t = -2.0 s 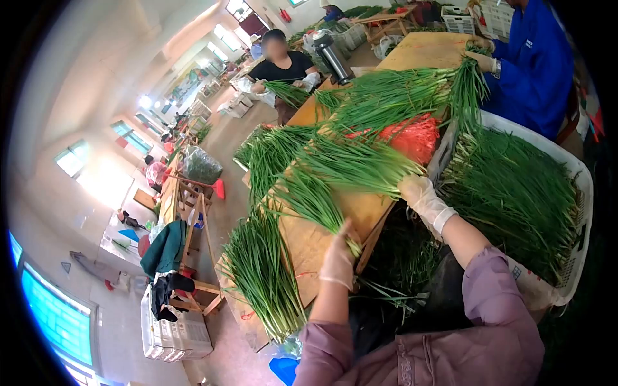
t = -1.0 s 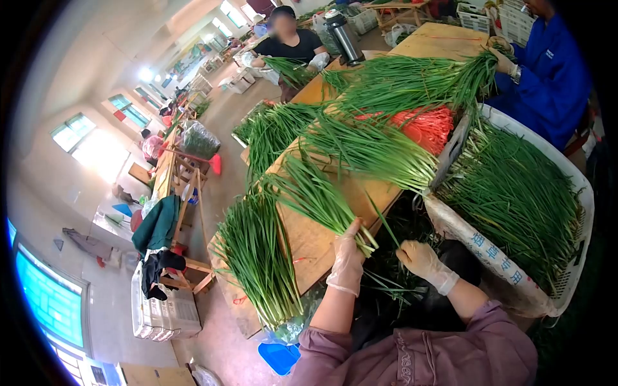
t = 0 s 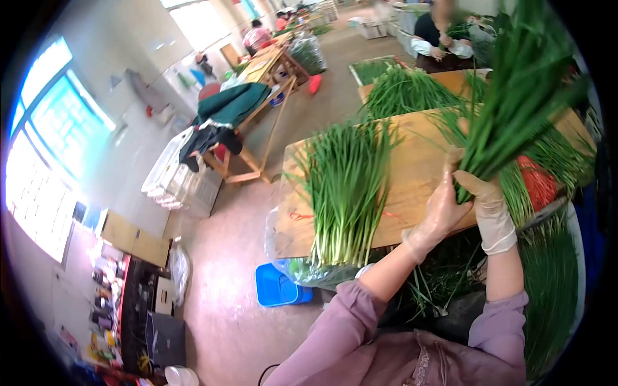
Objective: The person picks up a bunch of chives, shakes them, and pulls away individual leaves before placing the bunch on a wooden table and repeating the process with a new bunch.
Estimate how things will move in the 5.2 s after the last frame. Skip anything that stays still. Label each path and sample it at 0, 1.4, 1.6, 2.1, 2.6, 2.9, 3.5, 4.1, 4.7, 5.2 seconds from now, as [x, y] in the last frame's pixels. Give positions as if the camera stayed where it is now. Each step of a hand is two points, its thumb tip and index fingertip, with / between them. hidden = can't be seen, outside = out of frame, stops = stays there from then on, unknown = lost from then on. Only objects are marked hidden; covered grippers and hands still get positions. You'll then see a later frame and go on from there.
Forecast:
bunch of green chives: [507, 106] [327, 164] [330, 165] [336, 167] hidden hidden hidden hidden hidden hidden
bunch of green chives: [507, 179] [507, 179] [507, 179] [507, 179] [498, 168] [469, 185] [442, 215] [425, 208] [432, 226] [438, 158]
left hand: [474, 196]/[455, 167] [343, 216]/[327, 193] [344, 215]/[330, 194] [347, 215]/[348, 197] [451, 251]/[453, 240] [473, 235]/[473, 236] [453, 251]/[454, 245] [424, 241]/[435, 247] [441, 255]/[443, 257] [451, 173]/[455, 176]
right hand: [462, 178]/[464, 151] [335, 161]/[351, 154] [352, 151]/[364, 149] [440, 278]/[431, 261] [510, 214]/[515, 202] [473, 244]/[480, 224] [491, 235]/[498, 228] [459, 236]/[464, 241] [442, 248]/[445, 253] [421, 235]/[417, 222]

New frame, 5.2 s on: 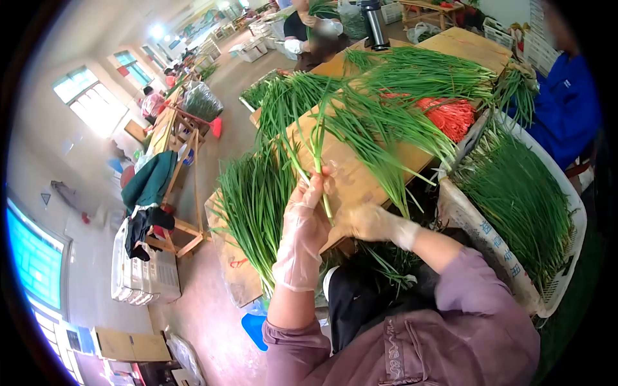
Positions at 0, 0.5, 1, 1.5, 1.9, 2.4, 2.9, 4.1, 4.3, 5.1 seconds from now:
bunch of green chives: [309, 159] [356, 187] [357, 195] [338, 186] [356, 187] [358, 192] [333, 181] [349, 185] [346, 185] [338, 173]
left hand: [314, 171]/[325, 169] [385, 205]/[389, 202] [374, 205]/[378, 209] [361, 200]/[364, 199] [380, 210]/[383, 205] [386, 221]/[389, 216] [364, 203]/[367, 203] [381, 207]/[373, 201] [385, 206]/[380, 201] [359, 201]/[365, 202]
right hand: [346, 228]/[337, 218] [392, 219]/[400, 218] [392, 221]/[400, 219] [410, 259]/[419, 263] [393, 234]/[395, 245] [388, 233]/[393, 234] [421, 262]/[428, 260] [402, 226]/[412, 228] [404, 222]/[408, 223] [433, 187]/[441, 189]

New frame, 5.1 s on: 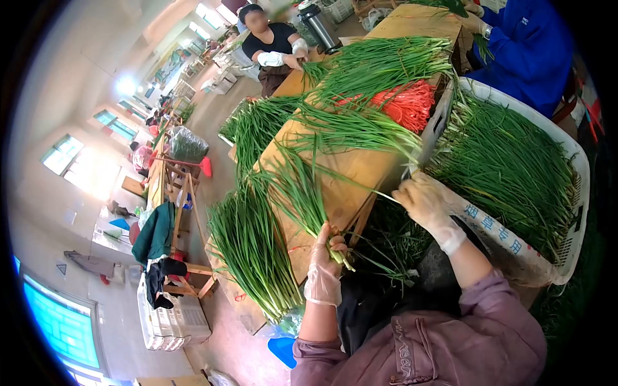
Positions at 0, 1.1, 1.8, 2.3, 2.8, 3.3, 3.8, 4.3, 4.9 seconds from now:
bunch of green chives: [304, 198] [271, 160] [262, 153] [243, 140] [297, 186] [305, 205] [316, 207] [297, 202] [302, 209]
left hand: [324, 223]/[331, 221] [269, 212]/[285, 189] [256, 200]/[265, 210] [261, 184]/[264, 194] [331, 211]/[335, 204] [348, 222]/[346, 222] [361, 230]/[359, 225] [339, 221]/[341, 219] [345, 215]/[348, 211]
right hand: [393, 191]/[406, 189] [327, 181]/[313, 175] [368, 259]/[369, 254] [336, 224]/[328, 217] [396, 139]/[403, 138] [371, 225]/[375, 222] [366, 241]/[371, 242] [404, 185]/[408, 183] [374, 203]/[383, 203]

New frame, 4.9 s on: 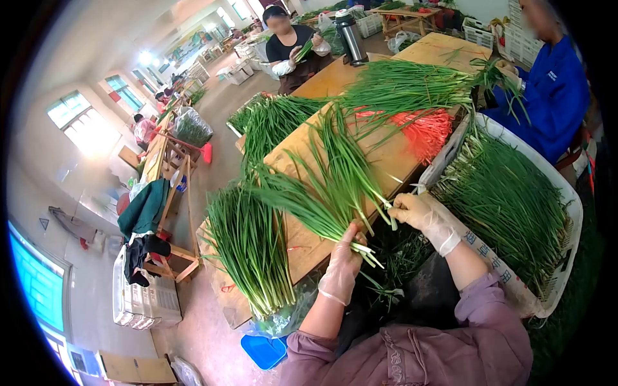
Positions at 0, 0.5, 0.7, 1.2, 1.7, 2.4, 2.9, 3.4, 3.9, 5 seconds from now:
bunch of green chives: [314, 207] [318, 205] [299, 212] [309, 211] [303, 212] [311, 209] [300, 209] [303, 210] [323, 208] [315, 205]
left hand: [356, 221]/[358, 218] [352, 231]/[347, 227] [347, 233]/[343, 229] [354, 232]/[354, 232] [339, 229]/[338, 230] [338, 230]/[338, 232] [334, 230]/[332, 230] [344, 231]/[344, 231] [358, 238]/[354, 234] [347, 228]/[347, 231]
right hand: [387, 214]/[393, 216] [377, 244]/[382, 243] [384, 251]/[388, 244] [368, 252]/[361, 240] [385, 268]/[387, 262] [349, 261]/[362, 258] [394, 281]/[402, 276] [377, 232]/[369, 249] [369, 249]/[380, 255] [353, 249]/[363, 247]

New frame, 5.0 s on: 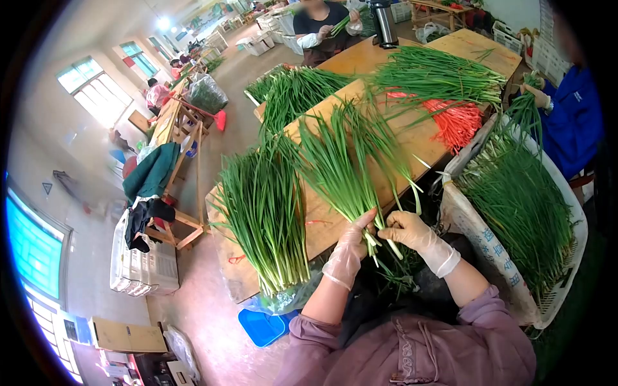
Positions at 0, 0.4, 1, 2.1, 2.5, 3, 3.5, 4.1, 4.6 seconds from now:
bunch of green chives: [343, 179] [319, 175] [350, 177] [332, 171] [335, 173] [348, 170] [354, 173] [370, 179] [370, 176]
left hand: [374, 207]/[373, 210] [353, 198]/[355, 199] [385, 215]/[382, 212] [364, 204]/[365, 202] [370, 208]/[370, 206] [381, 211]/[381, 207] [379, 211]/[381, 210] [391, 220]/[391, 215] [402, 220]/[402, 216]
right hand: [379, 229]/[388, 229] [416, 261]/[422, 262] [393, 241]/[405, 243] [382, 227]/[385, 232] [414, 188]/[424, 187] [413, 202]/[421, 205] [397, 241]/[403, 240] [404, 208]/[400, 215] [401, 229]/[406, 221]

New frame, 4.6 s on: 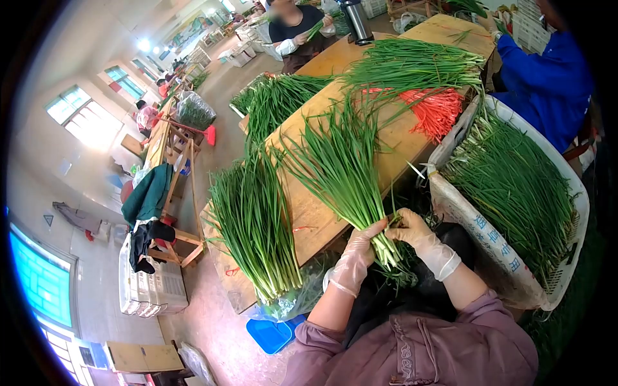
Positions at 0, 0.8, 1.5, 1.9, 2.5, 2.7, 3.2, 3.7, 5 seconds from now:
bunch of green chives: [348, 179] [335, 177] [333, 180] [334, 182] [340, 181] [337, 179] [336, 176] [299, 156] [345, 200]
left hand: [384, 219]/[385, 215] [366, 208]/[366, 207] [360, 221]/[361, 215] [368, 224]/[367, 219] [367, 224]/[367, 219] [369, 217]/[366, 217] [361, 222]/[362, 217] [332, 201]/[326, 186] [263, 246]/[279, 196]
right hand: [385, 228]/[390, 220] [436, 232]/[434, 224] [421, 258]/[427, 254] [393, 224]/[389, 230] [388, 226]/[389, 227] [391, 246]/[397, 245] [381, 234]/[385, 234] [393, 206]/[393, 208] [422, 253]/[422, 253]

